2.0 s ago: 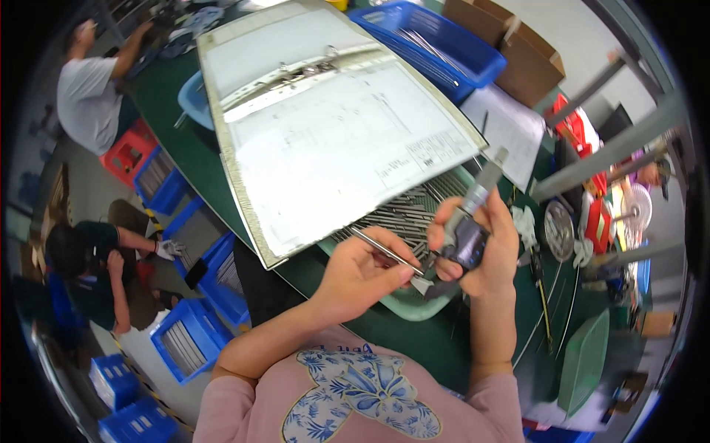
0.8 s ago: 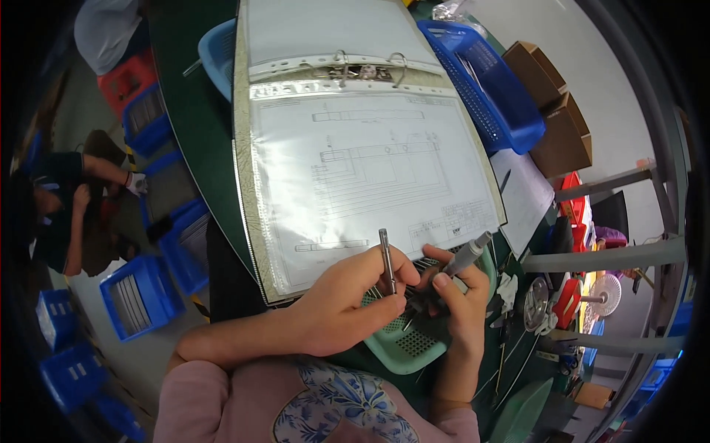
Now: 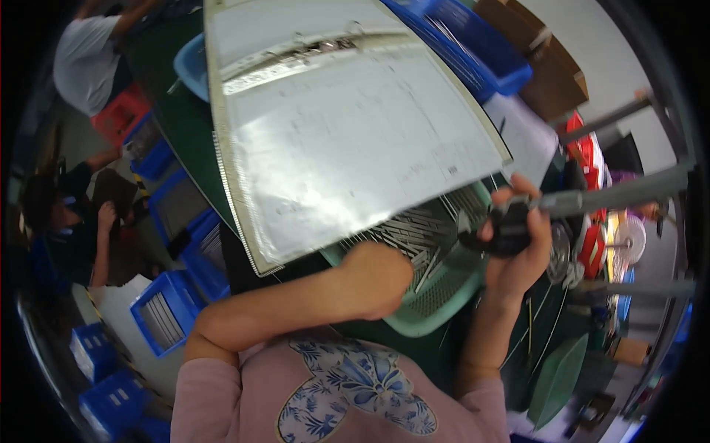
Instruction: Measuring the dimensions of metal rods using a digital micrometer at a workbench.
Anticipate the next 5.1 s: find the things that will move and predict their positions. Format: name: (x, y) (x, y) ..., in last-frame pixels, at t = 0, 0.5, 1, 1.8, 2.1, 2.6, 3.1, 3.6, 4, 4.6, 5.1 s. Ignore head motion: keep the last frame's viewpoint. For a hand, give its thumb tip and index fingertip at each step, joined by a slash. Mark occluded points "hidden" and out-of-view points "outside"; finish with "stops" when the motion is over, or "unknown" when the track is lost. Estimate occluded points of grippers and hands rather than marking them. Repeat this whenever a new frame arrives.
digital micrometer: (519, 221) (571, 253) (565, 254) (515, 263) (512, 263) (520, 282) (513, 278) (508, 266) stops
steel rod: hidden hidden hidden (439, 242) (435, 239) (446, 253) (417, 242) (424, 271) (422, 278) stops
left hand: (390, 290)/(384, 282) (396, 217)/(398, 210) (394, 224)/(405, 217) (395, 207)/(398, 194) (395, 209)/(398, 193) (430, 254)/(439, 242) (423, 259)/(431, 236) (426, 291)/(439, 262) (422, 295)/(435, 277) (425, 298)/(438, 278) (427, 301)/(438, 276)
right hand: (534, 215)/(516, 181) (592, 258)/(581, 202) (584, 252)/(571, 205) (474, 270)/(489, 245) (471, 268)/(486, 246) (482, 263)/(500, 255) (577, 250)/(509, 251) (553, 228)/(505, 240) (548, 224)/(496, 244) (555, 227)/(496, 249) (554, 225)/(492, 244)

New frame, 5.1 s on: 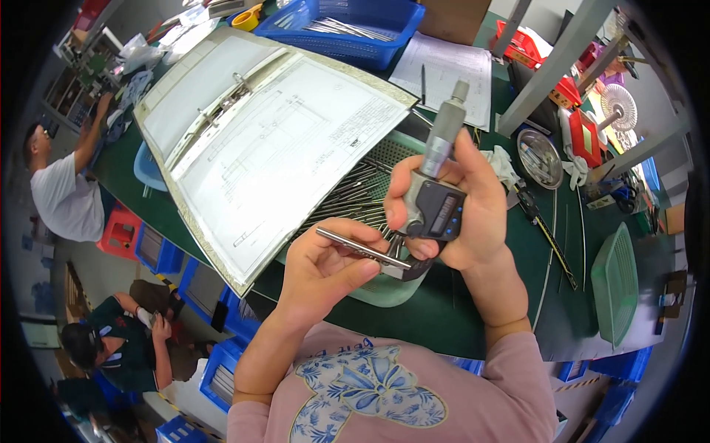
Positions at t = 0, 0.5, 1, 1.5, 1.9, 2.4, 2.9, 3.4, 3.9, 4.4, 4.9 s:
digital micrometer: (434, 197) (425, 199) (430, 203) (421, 195) (442, 196) (438, 196) (433, 199) (426, 204) (426, 204) (420, 203) (427, 204)
steel rod: (364, 249) (358, 248) (362, 252) (358, 247) (376, 241) (369, 241) (358, 248) (355, 253) stops
left hand: (376, 268)/(375, 241) (370, 262)/(368, 239) (372, 264)/(371, 244) (367, 255)/(369, 239) (387, 250)/(389, 239) (380, 249)/(380, 236) (367, 256)/(370, 243) (362, 260)/(364, 245) (363, 261)/(365, 246) (365, 265)/(361, 245) (370, 267)/(366, 247)
right hand: (466, 129)/(396, 186) (457, 132)/(386, 186) (461, 134)/(393, 191) (451, 129)/(386, 181) (469, 129)/(410, 177) (456, 132)/(406, 169) (459, 132)/(397, 181) (457, 133)/(392, 192) (458, 132)/(392, 193) (451, 134)/(382, 193) (460, 133)/(390, 195)

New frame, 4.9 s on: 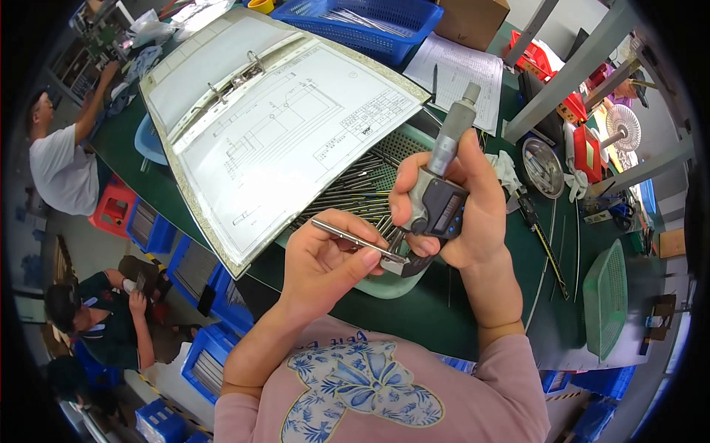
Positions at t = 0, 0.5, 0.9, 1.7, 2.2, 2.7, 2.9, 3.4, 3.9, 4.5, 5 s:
digital micrometer: (437, 195) (426, 197) (430, 196) (430, 198) (426, 196) (504, 178) (508, 177) (491, 178) (479, 179) (446, 189) (438, 187)
steel rod: (359, 241) (354, 244) (350, 241) (344, 243) (342, 240) hidden hidden hidden hidden hidden hidden
steel rod: hidden hidden hidden hidden hidden hidden hidden hidden (349, 197) (368, 231) (364, 233)
left hand: (373, 256)/(370, 235) (370, 258)/(363, 236) (369, 257)/(361, 235) (363, 255)/(354, 236) (363, 251)/(353, 232) (384, 243)/(389, 234) (382, 223)/(380, 215) (360, 205)/(356, 190) (360, 211)/(366, 201) (378, 249)/(386, 227) (374, 249)/(383, 230)
right hand: (474, 129)/(401, 183) (458, 133)/(387, 182) (462, 127)/(395, 182) (463, 127)/(393, 185) (459, 129)/(390, 185) (560, 130)/(481, 133) (567, 131)/(486, 134) (553, 127)/(471, 135) (535, 129)/(450, 146) (474, 129)/(417, 160) (466, 128)/(408, 162)

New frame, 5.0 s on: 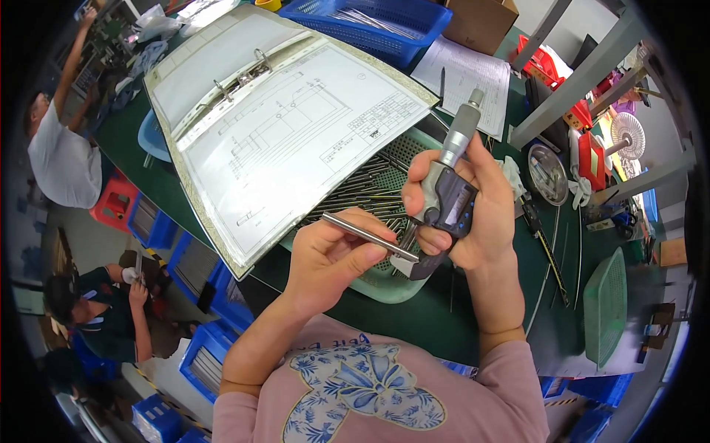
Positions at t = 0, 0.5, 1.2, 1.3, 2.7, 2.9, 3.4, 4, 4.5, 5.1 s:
digital micrometer: (447, 193) (445, 194) (443, 195) (442, 195) (445, 199) (445, 198) (439, 202) stops
steel rod: (371, 237) (371, 242) (363, 236) (362, 236) (363, 245) (364, 245) (360, 244) (355, 244) (353, 241) (347, 243)
left hand: (381, 254)/(390, 235) (381, 257)/(390, 238) (373, 248)/(378, 230) (373, 248)/(378, 230) (377, 259)/(384, 240) (380, 261)/(383, 238) (378, 260)/(376, 238) (378, 265)/(376, 241) (378, 259)/(373, 237) (372, 259)/(368, 239)
right hand: (477, 134)/(418, 167) (477, 132)/(413, 170) (476, 136)/(405, 175) (475, 136)/(406, 176) (476, 134)/(411, 177) (478, 133)/(412, 179) (476, 137)/(402, 182) (475, 136)/(404, 185) (469, 140)/(401, 185) (472, 137)/(400, 190)

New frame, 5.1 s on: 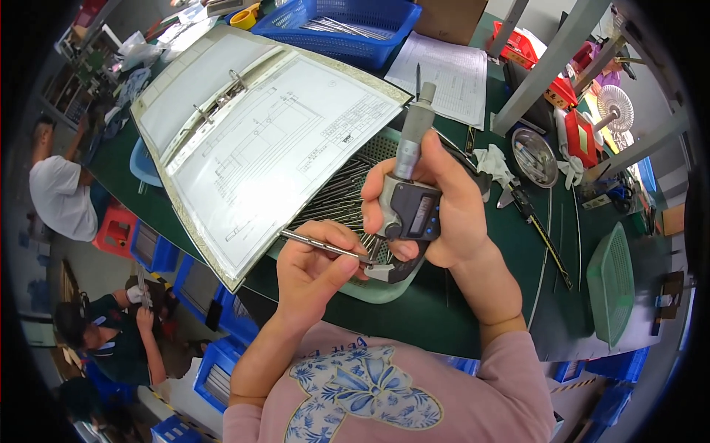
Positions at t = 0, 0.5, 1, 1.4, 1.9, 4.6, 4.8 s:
digital micrometer: (408, 200) (512, 163) (506, 163) (521, 170) (509, 286) (390, 236) (379, 230)
steel rod: hidden hidden hidden hidden (427, 253) (372, 243) (385, 239)
left hand: (354, 261)/(348, 242) (370, 255)/(369, 247) (336, 195)/(341, 184) (335, 194)/(339, 186) (411, 256)/(414, 253) (363, 238)/(376, 234) (369, 234)/(380, 230)
right hand: (438, 129)/(370, 191) (564, 111)/(479, 119) (561, 110)/(471, 118) (573, 133)/(490, 113) (479, 292)/(485, 271) unknown

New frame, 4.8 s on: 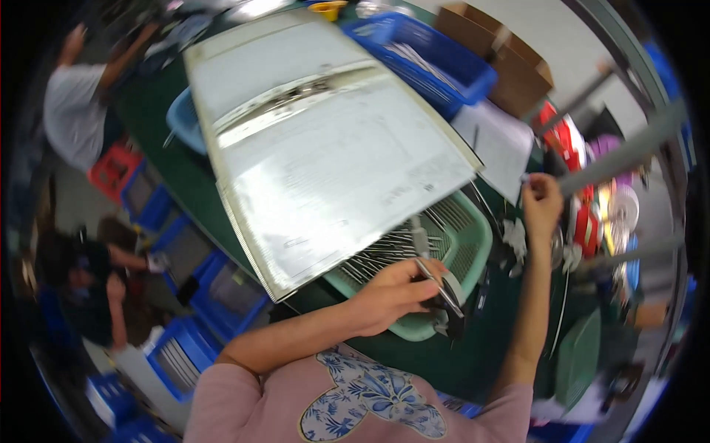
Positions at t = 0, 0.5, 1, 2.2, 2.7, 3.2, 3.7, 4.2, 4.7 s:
digital micrometer: (436, 279) (443, 258) (462, 269) (498, 260) (498, 263) (495, 264) (489, 265) (492, 272) (498, 273)
steel rod: (439, 288) (464, 283) (485, 301) (431, 282) (429, 284) (426, 284) (414, 271) (413, 282) (414, 279)
left hand: (428, 281)/(435, 278) (462, 285)/(467, 277) (484, 306)/(484, 296) (432, 286)/(431, 272) (430, 288)/(429, 273) (430, 290)/(426, 274) (423, 289)/(421, 267) (420, 301)/(427, 281) (422, 298)/(426, 278)
right hand: (530, 188)/(534, 180) (506, 217)/(496, 216) (506, 271)/(476, 252) (534, 225)/(488, 241) (534, 229)/(486, 241) (532, 228)/(485, 242) (516, 248)/(474, 232) (530, 235)/(475, 256) (532, 236)/(481, 255)

